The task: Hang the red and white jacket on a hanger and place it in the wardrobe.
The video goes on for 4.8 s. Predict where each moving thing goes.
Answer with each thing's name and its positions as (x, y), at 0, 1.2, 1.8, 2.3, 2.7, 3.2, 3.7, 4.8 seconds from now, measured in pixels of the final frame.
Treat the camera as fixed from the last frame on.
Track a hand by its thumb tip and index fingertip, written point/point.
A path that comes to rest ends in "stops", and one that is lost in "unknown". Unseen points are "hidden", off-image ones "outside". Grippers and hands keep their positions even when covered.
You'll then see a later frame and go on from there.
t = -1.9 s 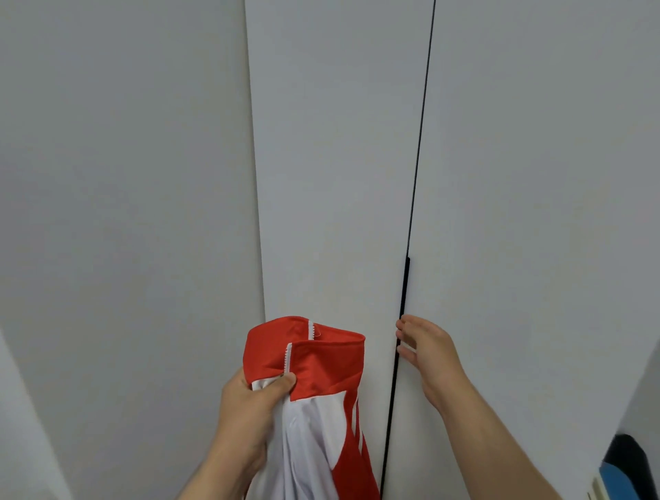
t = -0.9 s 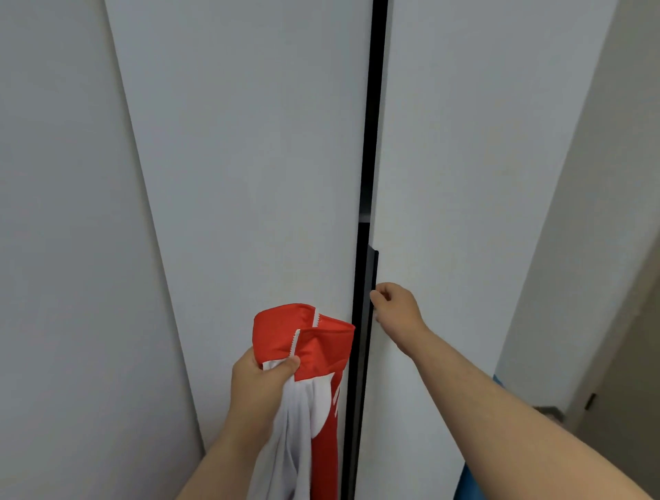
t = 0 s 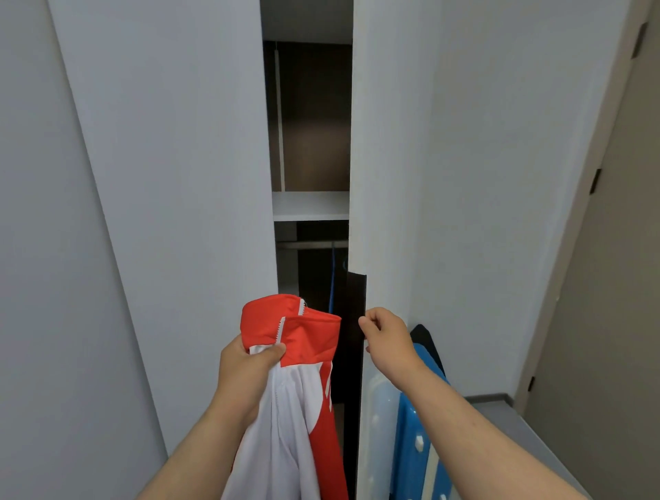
red and white jacket: (291, 412) (368, 391) (225, 362) (188, 347) (202, 342) (200, 361) (127, 419) outside
white wardrobe door with black handle: (392, 227) (462, 224) (417, 315) stops
plain white wardrobe door: (191, 237) (191, 237) (191, 237) (191, 237) (200, 234) (205, 244) (197, 253) (76, 254)
left hand: (284, 342)/(276, 331) (360, 334)/(351, 319) (220, 319)/(215, 308) (187, 314)/(179, 304) (192, 306)/(185, 295) (184, 327)/(179, 316) (119, 354)/(104, 345) outside
right hand: (364, 316)/(364, 331) (478, 312)/(478, 295) (292, 292)/(297, 272) (272, 278)/(281, 262) (268, 270)/(270, 261) (266, 269)/(271, 277) (248, 292)/(254, 301) (46, 376)/(64, 382)

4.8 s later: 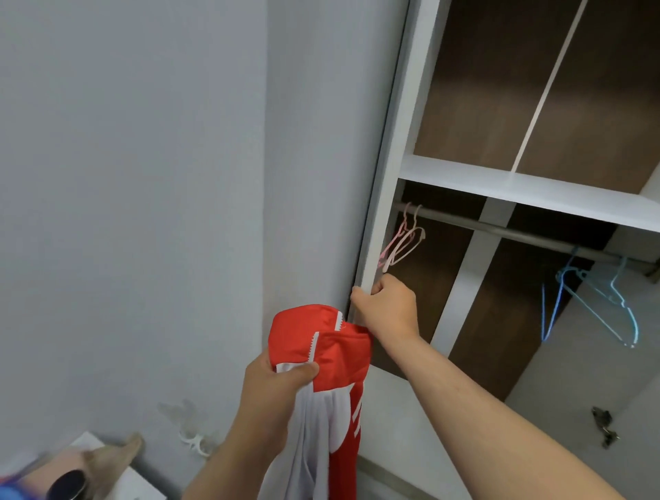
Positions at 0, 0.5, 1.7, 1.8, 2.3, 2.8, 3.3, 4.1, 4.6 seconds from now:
red and white jacket: (320, 412) (289, 423) (462, 398) (484, 394) (520, 354) (487, 308) (485, 294) (520, 333) (609, 388)
dark blue hanger: (554, 301) (554, 301) (554, 301) (554, 301) (554, 301) (554, 294) (557, 298) (555, 296) (650, 372)
plain white wardrobe door: (387, 196) (362, 191) (341, 233) (341, 233) (341, 233) (341, 233) hidden hidden hidden
left hand: (321, 365)/(304, 343) (288, 361)/(268, 344) (468, 366)/(449, 343) (481, 363)/(469, 340) (520, 315)/(499, 301) (495, 287)/(480, 279) (491, 276)/(483, 267) (536, 312)/(535, 300) (630, 380)/(651, 369)
right hand: (357, 289)/(369, 300) (318, 277)/(332, 290) (510, 351)/(508, 343) (532, 352)/(530, 345) (594, 327)/(584, 323) (550, 304)/(560, 312) (556, 303)/(552, 309) (576, 332)/(573, 338) (652, 405)/outside

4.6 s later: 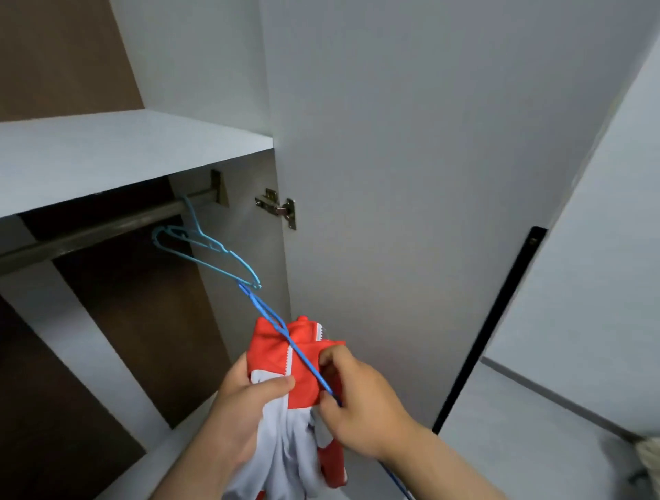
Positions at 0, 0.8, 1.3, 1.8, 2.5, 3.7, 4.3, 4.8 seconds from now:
red and white jacket: (292, 423) outside outside outside hidden hidden hidden hidden
dark blue hanger: (299, 356) outside outside hidden hidden hidden hidden hidden
left hand: (294, 382)/(295, 343) outside outside outside unknown
right hand: (328, 401)/(320, 373) outside outside unknown

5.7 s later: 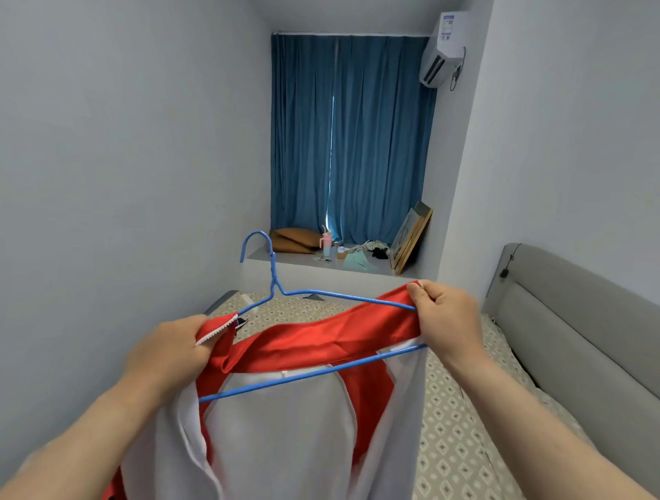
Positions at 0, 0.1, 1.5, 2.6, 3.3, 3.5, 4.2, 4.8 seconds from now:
red and white jacket: (284, 423) (283, 423) (278, 429) (293, 442) (306, 437) (310, 438) (291, 445) (297, 449)
dark blue hanger: (284, 325) (277, 320) (271, 336) (291, 363) (325, 350) (329, 356) (322, 365) (313, 360)
left hand: (215, 329)/(208, 345) (201, 329)/(194, 338) (226, 328)/(232, 340) (254, 338)/(249, 353) (269, 380)/(275, 344) (227, 339)/(233, 338) (199, 368)/(178, 382) (228, 365)/(208, 374)
right hand: (411, 282)/(406, 302) (425, 280)/(416, 300) (420, 298)/(428, 294) (359, 351)/(380, 374) (382, 358)/(389, 369) (390, 363)/(392, 370) (386, 347)/(393, 374) (371, 339)/(365, 350)

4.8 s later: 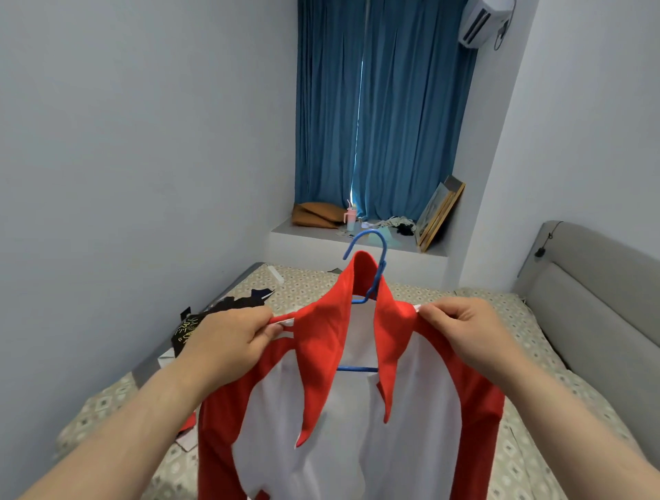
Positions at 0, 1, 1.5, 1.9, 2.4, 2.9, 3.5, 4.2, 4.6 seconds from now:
red and white jacket: (345, 407) (395, 386) (479, 400) (481, 367) (405, 333) (302, 309) (249, 344) (297, 380) (368, 357)
dark blue hanger: (359, 325) (391, 290) (451, 305) (474, 278) (386, 256) (285, 265) (235, 312) (282, 357) (357, 328)
left hand: (277, 325)/(257, 333) (317, 279)/(295, 295) (391, 301)/(355, 312) (423, 276)/(381, 289) (333, 256)/(303, 275) (244, 275)/(226, 298) (203, 335)/(191, 359) (270, 389)/(268, 407) (358, 360)/(362, 375)
right hand: (417, 308)/(412, 318) (522, 309)/(484, 331) (551, 307)/(562, 308) (548, 288)/(559, 305) (453, 252)/(462, 268) (340, 252)/(351, 261) (271, 288)/(284, 291) (297, 330)/(303, 331) (356, 301)/(360, 304)

